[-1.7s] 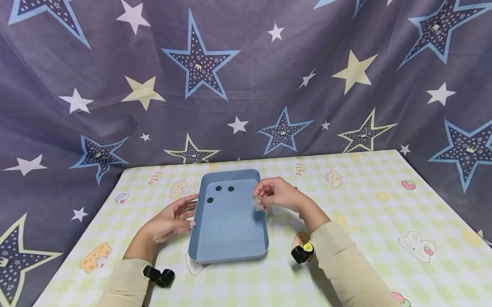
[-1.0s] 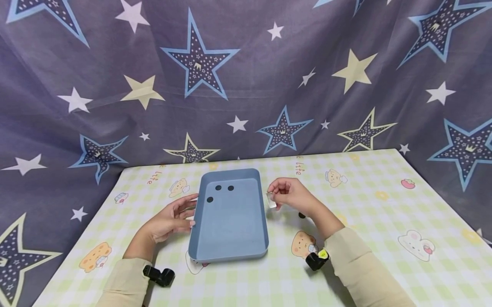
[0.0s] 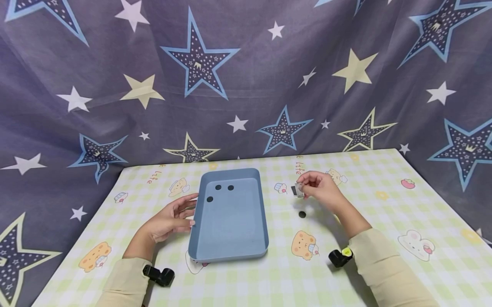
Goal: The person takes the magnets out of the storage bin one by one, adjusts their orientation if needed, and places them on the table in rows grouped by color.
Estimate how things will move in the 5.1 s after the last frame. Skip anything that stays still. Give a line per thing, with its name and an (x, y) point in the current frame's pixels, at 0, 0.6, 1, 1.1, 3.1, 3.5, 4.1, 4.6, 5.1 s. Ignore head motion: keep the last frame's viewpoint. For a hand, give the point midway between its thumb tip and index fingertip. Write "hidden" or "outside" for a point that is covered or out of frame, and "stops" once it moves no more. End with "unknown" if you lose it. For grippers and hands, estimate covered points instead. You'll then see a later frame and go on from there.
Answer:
silver rectangular magnet: (299, 190) (314, 188) (318, 189) stops
right hand: (292, 185) (306, 183) (311, 183) (312, 183) (307, 182) (298, 178) (275, 175) (255, 177) (240, 178)

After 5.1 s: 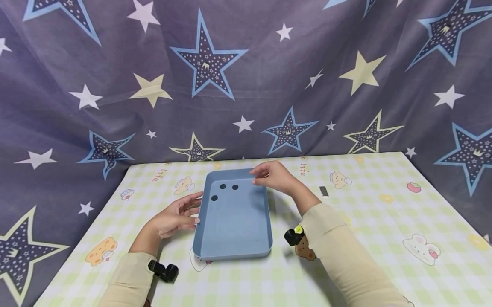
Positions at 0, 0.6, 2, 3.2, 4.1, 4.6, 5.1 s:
black round magnet: (235, 187) (235, 187) (235, 187) (233, 186) (242, 186) (250, 186) (262, 188)
right hand: (245, 178) (234, 182) (228, 188) (227, 187) (235, 187) (243, 187) (255, 188)

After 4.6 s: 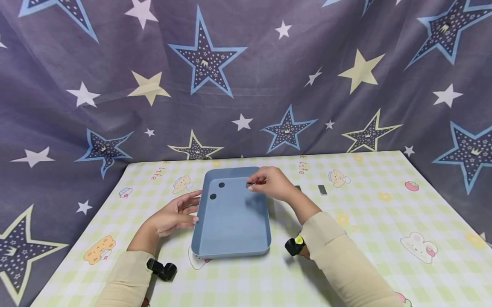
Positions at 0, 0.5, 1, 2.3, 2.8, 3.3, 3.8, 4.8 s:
black round magnet: (249, 185) (261, 186) (272, 189) (303, 201) (312, 206) (319, 211) stops
right hand: (242, 185) (254, 187) (264, 190) (294, 201) (305, 207) (313, 210) (314, 212) (300, 198)

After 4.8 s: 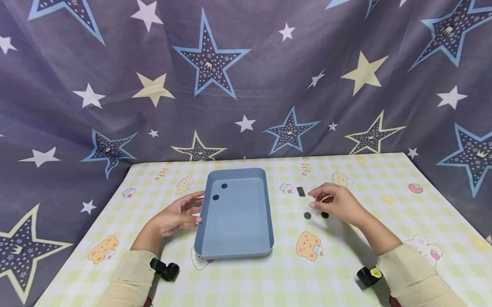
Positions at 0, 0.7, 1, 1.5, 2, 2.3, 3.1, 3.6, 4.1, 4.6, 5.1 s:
right hand: (302, 199) (288, 194) (279, 193) (263, 191) (248, 188) (238, 187) (218, 186) (211, 192) (211, 198) stops

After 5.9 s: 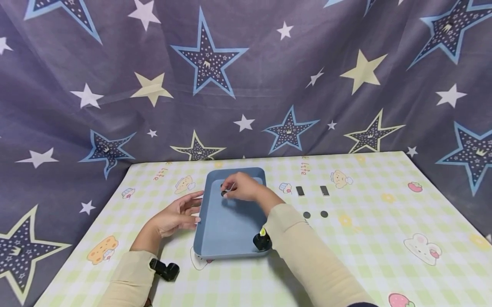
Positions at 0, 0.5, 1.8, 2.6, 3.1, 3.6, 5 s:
black round magnet: (224, 193) (233, 194) (267, 198) (291, 195) (308, 195) (324, 199) (340, 213)
right hand: (217, 194) (227, 194) (259, 199) (283, 195) (300, 195) (315, 199) (331, 213)

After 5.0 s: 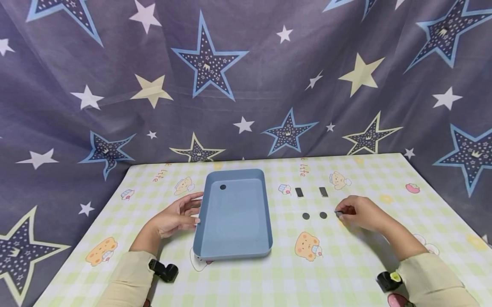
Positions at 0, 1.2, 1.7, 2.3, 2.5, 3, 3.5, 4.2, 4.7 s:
right hand: (330, 214) (326, 203) (309, 194) (291, 187) (284, 187) (264, 187) (251, 184) (240, 183) (233, 183)

